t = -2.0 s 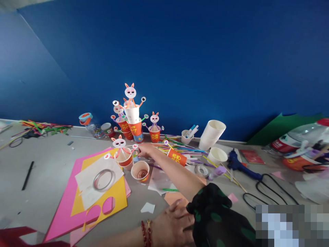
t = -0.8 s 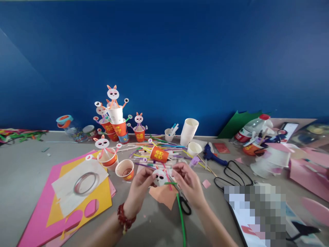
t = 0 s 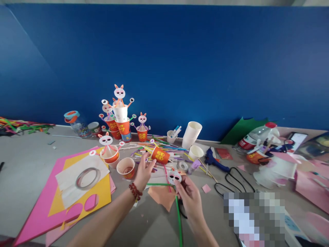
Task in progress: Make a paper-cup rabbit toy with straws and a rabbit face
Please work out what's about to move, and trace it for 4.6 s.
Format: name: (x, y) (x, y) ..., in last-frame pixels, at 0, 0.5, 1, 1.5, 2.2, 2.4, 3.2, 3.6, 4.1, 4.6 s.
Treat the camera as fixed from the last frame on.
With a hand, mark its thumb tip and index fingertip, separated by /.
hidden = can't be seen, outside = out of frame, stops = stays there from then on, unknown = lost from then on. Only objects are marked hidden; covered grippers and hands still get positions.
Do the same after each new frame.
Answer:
paper rabbit face: (175, 177) (183, 183) (166, 179) (150, 175) (135, 169) (140, 171) (165, 181) (169, 184) (168, 195) (166, 200)
red paper cup with yellow straws: (160, 155) (160, 177) (156, 176) stops
roll of white double-sided tape: (88, 178) (88, 178) (88, 178) (88, 178) (88, 178) (88, 178) (88, 178) (89, 177) (153, 186) (162, 183)
left hand: (156, 159)/(151, 152) (154, 167)/(156, 167) (165, 195)/(166, 185) (150, 175)/(151, 177) (135, 173)/(134, 171) (148, 183)/(151, 182) (105, 179)/(106, 174) (89, 186)/(87, 186) (146, 194)/(152, 188) (161, 203)/(176, 194)
right hand: (175, 179)/(176, 186) (184, 185)/(183, 190) (170, 190)/(169, 191) (181, 184)/(178, 186) (172, 179)/(169, 178) (172, 179)/(169, 177) (169, 182)/(172, 189) (174, 185)/(176, 191) (177, 196)/(177, 198) (176, 202)/(177, 203)

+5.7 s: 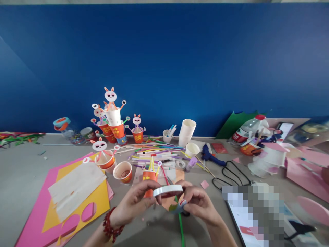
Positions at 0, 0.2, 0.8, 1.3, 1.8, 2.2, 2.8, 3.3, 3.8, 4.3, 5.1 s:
paper rabbit face: (176, 207) (175, 205) (162, 217) (162, 209) (168, 186) (166, 188) (169, 199) (168, 200) (168, 202) (167, 200) (169, 203)
roll of white double-sided tape: (168, 191) (166, 193) (156, 188) (153, 180) (151, 181) (151, 180) (157, 180) (157, 180) (159, 182) (161, 188) (162, 188)
left hand: (156, 198)/(162, 189) (154, 194)/(156, 196) (152, 194)/(153, 192) (152, 194)/(159, 192) (159, 193)/(159, 177) (160, 192)/(161, 184) (161, 196)/(168, 196) (161, 196)/(167, 196) (163, 195)/(168, 193) (160, 194)/(163, 180) (166, 188)/(167, 184)
right hand: (186, 205)/(185, 205) (182, 206)/(182, 207) (171, 221)/(170, 220) (169, 210)/(170, 213) (174, 189)/(176, 196) (179, 190)/(180, 183) (171, 188)/(170, 192) (172, 185)/(171, 190) (170, 186)/(167, 185) (176, 180)/(177, 183) (173, 183)/(174, 185)

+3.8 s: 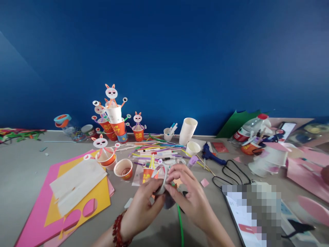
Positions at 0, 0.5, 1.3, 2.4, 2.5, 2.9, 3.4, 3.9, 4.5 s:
paper rabbit face: (169, 200) (167, 197) (169, 201) (165, 205) (165, 205) (165, 205) (165, 205) (171, 209) (171, 196)
roll of white double-sided tape: (160, 180) (162, 186) (163, 186) (159, 182) (159, 182) (95, 176) (85, 188) stops
left hand: (163, 193)/(169, 190) (160, 192)/(164, 178) (167, 186)/(168, 182) (158, 188)/(163, 172) (157, 186)/(160, 170) (95, 187)/(87, 174) (123, 196)/(124, 196) (168, 214)/(171, 211) (168, 197)/(165, 200)
right hand: (171, 183)/(169, 183) (177, 178)/(178, 181) (174, 181)/(175, 183) (169, 191)/(169, 195) (169, 193)/(170, 197) (180, 193)/(177, 190) (173, 207)/(168, 183) (172, 212)/(170, 187) (176, 197)/(180, 179)

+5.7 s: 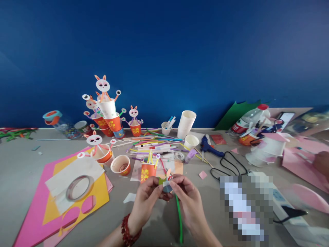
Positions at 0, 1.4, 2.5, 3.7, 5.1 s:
paper rabbit face: (166, 185) (164, 186) (163, 187) (163, 189) (162, 191)
left hand: (165, 184)/(162, 187) (163, 185)/(160, 189) (160, 193)/(165, 192) (159, 191)/(162, 195) (159, 187)/(160, 194)
right hand: (172, 182)/(173, 186) (172, 181)/(176, 172) (168, 190)/(162, 188) (168, 191)/(164, 191) (175, 182)/(172, 181)

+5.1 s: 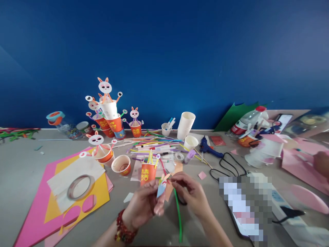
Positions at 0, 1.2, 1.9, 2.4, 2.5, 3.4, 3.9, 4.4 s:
left hand: (159, 185)/(160, 192) (156, 186)/(154, 190) (156, 188)/(154, 194) (158, 189)/(156, 185) (159, 189)/(157, 184) (155, 194)/(160, 198) (152, 194)/(158, 196) (151, 196)/(157, 199)
right hand: (174, 181)/(171, 180) (171, 184)/(170, 186) (171, 188)/(171, 192) (169, 188)/(170, 192) (170, 188)/(171, 192) (173, 192)/(174, 196) (169, 201)/(170, 205) (177, 187)/(178, 192)

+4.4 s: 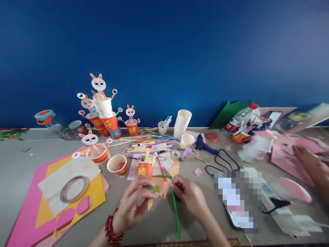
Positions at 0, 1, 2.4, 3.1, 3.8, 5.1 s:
paper rabbit face: (155, 190) (155, 190) (172, 181) (173, 181) (173, 182) (160, 179)
blue hot glue gun: (205, 145) (205, 142) (215, 180) (215, 182) (214, 182) (206, 140)
left hand: (148, 195)/(155, 198) (150, 191)/(155, 193) (163, 186)/(170, 189) (166, 188)/(173, 191) (166, 189)/(172, 191) (153, 183)/(157, 184)
right hand: (174, 184)/(176, 190) (206, 146)/(205, 142) (206, 189)/(209, 189) (207, 189)/(212, 189) (208, 188)/(212, 187) (206, 145)/(206, 141)

